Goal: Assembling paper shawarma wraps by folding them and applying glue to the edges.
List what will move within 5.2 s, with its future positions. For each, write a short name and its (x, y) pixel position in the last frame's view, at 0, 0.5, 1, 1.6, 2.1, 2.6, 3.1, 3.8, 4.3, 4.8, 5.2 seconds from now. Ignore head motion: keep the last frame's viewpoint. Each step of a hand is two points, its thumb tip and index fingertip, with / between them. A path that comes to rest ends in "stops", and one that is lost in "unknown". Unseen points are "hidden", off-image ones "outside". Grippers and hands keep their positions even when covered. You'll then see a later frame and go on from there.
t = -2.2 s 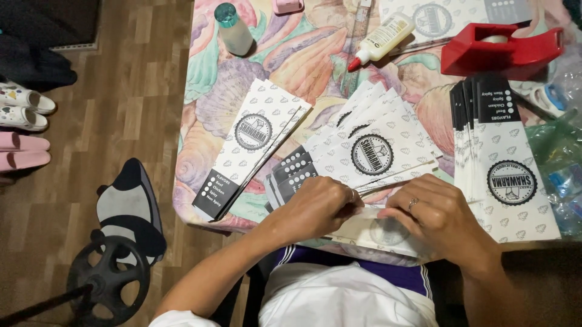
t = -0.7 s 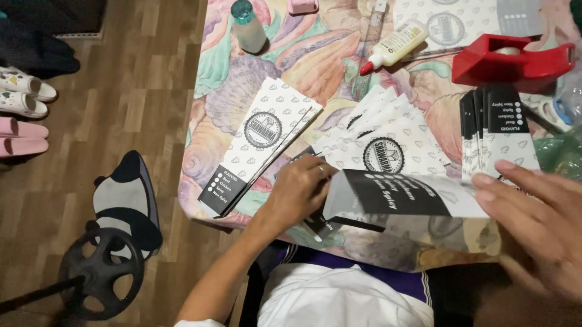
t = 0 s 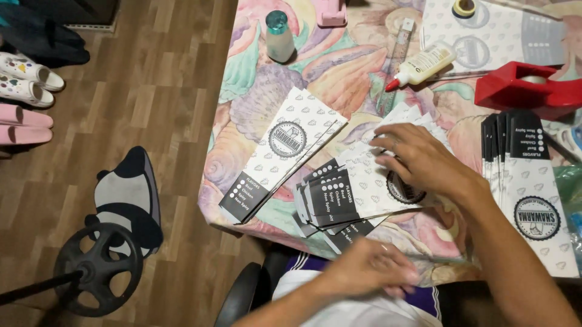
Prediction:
thick fanned stack of shawarma wrappers: (368, 186) (375, 185) (378, 192) (495, 106) (463, 133) (456, 154) (461, 151) (572, 186) outside (566, 211) outside
neat stack of shawarma wrappers: (527, 191) (527, 191) (527, 191) (527, 191) (527, 191) (527, 191) (527, 191) (527, 191) (551, 189) (531, 174) (541, 177)
single paper shawarma wrapper: (375, 189) (380, 193) (386, 197) hidden hidden hidden hidden hidden hidden hidden hidden
left hand: (408, 269)/(406, 268) (399, 210)/(405, 225) (405, 221)/(415, 227) (437, 191)/(382, 105) (438, 197)/(391, 94) (428, 189)/(399, 107) (439, 178)/(424, 116) (550, 205)/(529, 187) (534, 199)/(492, 172) (538, 197)/(499, 191) (540, 207)/(500, 165)
right hand: (378, 162)/(371, 146) (358, 160)/(368, 145) (394, 193)/(395, 169) (443, 153)/(463, 145) (403, 187)/(457, 141) (400, 168)/(427, 141) (408, 160)/(418, 145) (561, 193)/(574, 174) outside (564, 213)/outside outside

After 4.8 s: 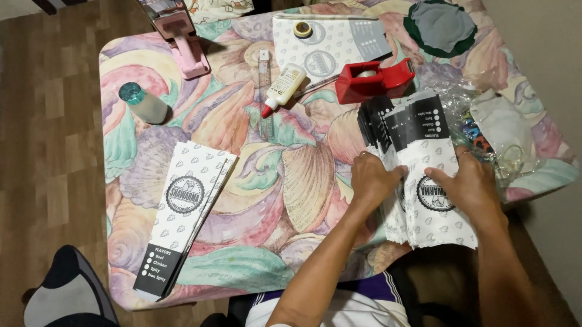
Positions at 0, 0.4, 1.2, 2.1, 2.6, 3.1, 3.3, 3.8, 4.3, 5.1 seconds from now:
thick fanned stack of shawarma wrappers: (429, 171) (442, 173) (327, 143) (320, 152) (303, 186) (295, 173) (283, 170) (252, 153) (267, 131) (273, 139)
thin stack of shawarma wrappers: (182, 216) (182, 216) (182, 216) (182, 216) (182, 216) (189, 208) (193, 203) (167, 137) (341, 9) (332, 42)
left hand: (406, 167)/(381, 172) (408, 175)/(372, 150) (339, 180)/(304, 142) (274, 195)/(255, 160) (257, 194)/(259, 198) (198, 227)/(154, 222) (195, 226)/(166, 227) (162, 168)/(121, 168) (268, 165)/(240, 104) (254, 188)/(251, 122)
right hand: (428, 173)/(460, 151) (441, 175)/(466, 161) (345, 170)/(355, 162) (347, 172)/(321, 134) (302, 184)/(284, 142) (301, 176)/(267, 156) (292, 176)/(255, 164) (239, 125)/(228, 95) outside (341, 150)/(341, 115)

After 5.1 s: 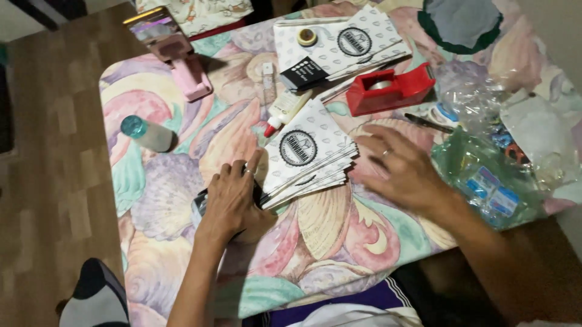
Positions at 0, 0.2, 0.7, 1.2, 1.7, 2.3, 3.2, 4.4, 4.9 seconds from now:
white glue bottle with red tip: (287, 109) (287, 109) (272, 115) (408, 164) (418, 184) (409, 190) (429, 192) (476, 215) (480, 213)
thick fanned stack of shawarma wrappers: (284, 165) (276, 174) (270, 182) (272, 183) (275, 181) (286, 175) (316, 156) (310, 159) (310, 159)
single paper shawarma wrapper: hidden hidden hidden hidden hidden (298, 167) (334, 152) (326, 223) (325, 223)
left hand: (267, 217)/(260, 148) (260, 218)/(260, 153) (297, 214)/(284, 170) (334, 198)/(301, 167) (332, 226)/(326, 160) (280, 221)/(248, 169) (322, 176)/(320, 153) (311, 253)/(311, 252) (312, 253)/(307, 249)
right hand: (358, 175)/(356, 139) (317, 194)/(309, 152) (284, 116)/(268, 107) (399, 173)/(407, 150) (413, 189)/(423, 171) (406, 195)/(412, 176) (433, 193)/(432, 178) (467, 225)/(490, 214) (481, 222)/(498, 194)

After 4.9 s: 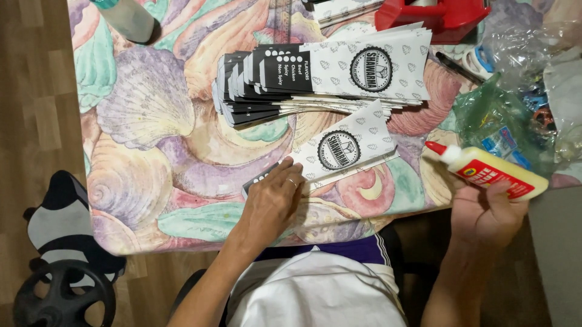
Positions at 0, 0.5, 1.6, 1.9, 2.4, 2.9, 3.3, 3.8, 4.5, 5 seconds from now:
white glue bottle with red tip: (491, 173) (491, 195) (440, 161) (441, 160) (464, 155) (443, 160) (447, 158) (438, 161) (400, 184) (410, 185)
left hand: (304, 185)/(300, 180) (292, 176)/(288, 176) (289, 173)/(289, 178) (289, 172)/(289, 177) (291, 173)/(291, 175) (290, 172)/(288, 177) (289, 172)/(288, 175) (309, 187)/(295, 182) (353, 202)/(348, 208) (344, 190)/(342, 191)
right hand: (494, 179)/(517, 156) (528, 202)/(541, 207) (440, 159)/(468, 155) (443, 158)/(472, 154) (489, 157)/(481, 138) (447, 159)/(464, 157) (448, 157)/(471, 153) (454, 161)/(454, 150) (404, 191)/(417, 160) (411, 196)/(426, 172)

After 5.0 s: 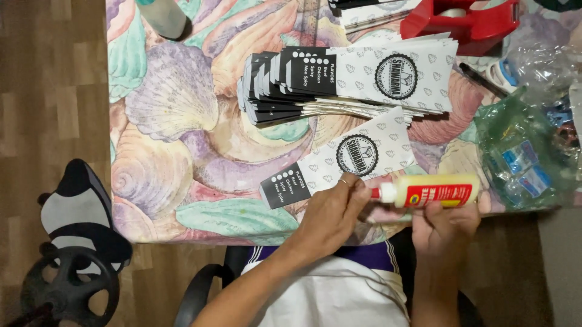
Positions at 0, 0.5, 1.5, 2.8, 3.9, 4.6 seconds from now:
white glue bottle with red tip: (429, 192) (425, 193) (511, 185) (460, 169) (359, 189) (442, 167)
left hand: (366, 191)/(362, 192) (376, 201)/(371, 204) (334, 184)/(328, 183) (318, 161)/(312, 171) (319, 154)/(311, 160) (333, 166)/(318, 172)
right hand: (430, 202)/(445, 180) (430, 205)/(449, 181) (513, 191)/(541, 180) (456, 171)/(482, 163) (360, 195)/(378, 175) (456, 166)/(477, 159)

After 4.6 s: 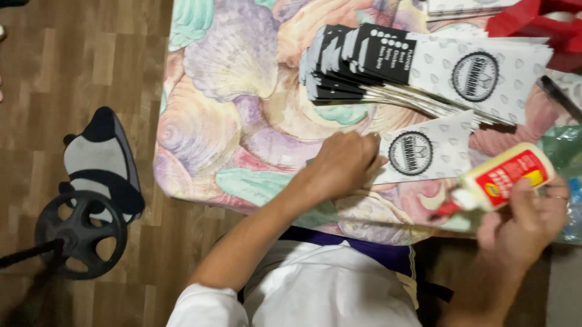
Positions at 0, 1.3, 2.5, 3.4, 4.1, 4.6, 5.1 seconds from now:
white glue bottle with red tip: (500, 179) (509, 195) (509, 195) (509, 195) (499, 192) (545, 219) (510, 215)
single paper shawarma wrapper: (397, 156) (396, 156) (386, 168) (240, 103) stops
single paper shawarma wrapper: hidden (451, 70) (451, 70) (416, 133) (398, 155) stops
left hand: (383, 156)/(365, 160) (400, 214)/(397, 149) (381, 217)/(373, 161) (233, 124)/(204, 111) (365, 177)/(368, 160) (355, 186)/(362, 166) (362, 171)/(360, 162)
right hand: (515, 180)/(540, 177) (423, 199)/(463, 166) (455, 164)/(478, 129) (407, 149)/(404, 138) (497, 201)/(528, 185) (534, 221)/(572, 212) (497, 216)/(537, 215)

